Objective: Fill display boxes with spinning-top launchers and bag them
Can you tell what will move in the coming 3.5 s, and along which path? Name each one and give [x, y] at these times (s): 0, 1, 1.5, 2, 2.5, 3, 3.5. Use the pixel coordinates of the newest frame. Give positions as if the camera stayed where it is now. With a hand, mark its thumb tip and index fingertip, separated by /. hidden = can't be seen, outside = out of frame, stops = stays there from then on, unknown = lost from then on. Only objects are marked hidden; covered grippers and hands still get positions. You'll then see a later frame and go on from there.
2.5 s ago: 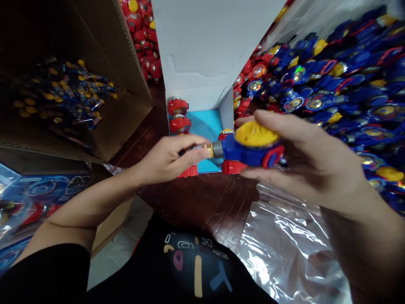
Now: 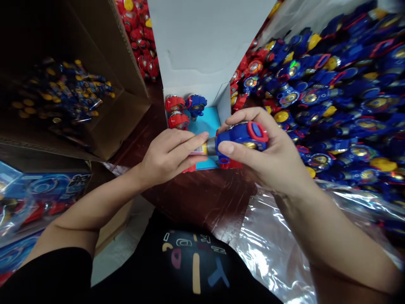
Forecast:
blue spinning-top launcher: [240, 139] [199, 120] stops
blue spinning-top launcher: hidden hidden [274, 143] [290, 154] [265, 167] [241, 160] [244, 120]
yellow-capped candy tube: hidden hidden hidden [205, 163] [210, 169] [191, 166] [204, 131]
left hand: [203, 161]/[209, 136] [120, 94]/[112, 91] unknown
right hand: [221, 148]/[226, 121] [196, 131]/[192, 116] [258, 146]/[270, 139] [257, 170]/[299, 127] [237, 172]/[260, 147] [248, 174]/[262, 142] [234, 141]/[232, 107]

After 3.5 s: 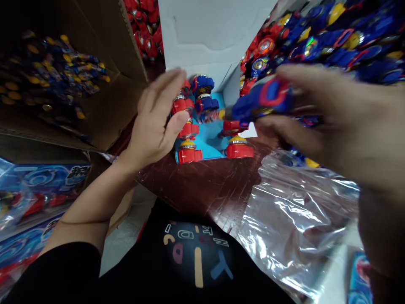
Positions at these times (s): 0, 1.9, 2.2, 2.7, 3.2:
blue spinning-top launcher: [263, 101] [210, 125] stops
blue spinning-top launcher: hidden [360, 139] [286, 192] [268, 192] [298, 159]
yellow-capped candy tube: hidden hidden [213, 183] [220, 182] [215, 161]
right hand: [249, 126]/[248, 86] [330, 158]/[366, 106] [254, 205]/[272, 177] [243, 195]/[259, 175] [286, 181]/[335, 122]

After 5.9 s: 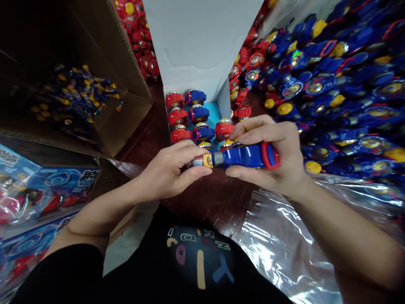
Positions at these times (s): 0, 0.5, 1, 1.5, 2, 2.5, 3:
blue spinning-top launcher: [247, 156] [265, 76] [199, 95] [218, 96] stops
red spinning-top launcher: hidden hidden hidden hidden [294, 110] [276, 153] [247, 129]
yellow-capped candy tube: [199, 161] [220, 93] hidden hidden hidden hidden hidden
yellow-capped candy tube: hidden hidden hidden hidden [156, 117] [214, 155] [197, 139]
left hand: [211, 169]/[211, 159] [201, 103]/[202, 73] [194, 89]/[196, 88] [142, 100]/[140, 103] [153, 120]/[145, 117] [224, 164]/[227, 158] [205, 143]/[211, 139]
right hand: [221, 180]/[237, 147] [285, 43]/[245, 66] [204, 94]/[210, 94] [246, 67]/[245, 68] [294, 110]/[292, 96] [244, 164]/[266, 148] [248, 165]/[289, 103]

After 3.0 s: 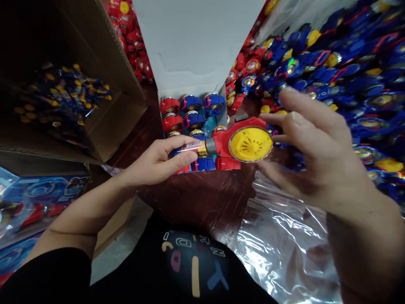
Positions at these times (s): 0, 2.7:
blue display box with lid: [194, 110] [201, 136]
left hand: [199, 155]/[206, 149] [173, 166]/[155, 157]
right hand: [244, 178]/[290, 121] [258, 173]/[255, 172]

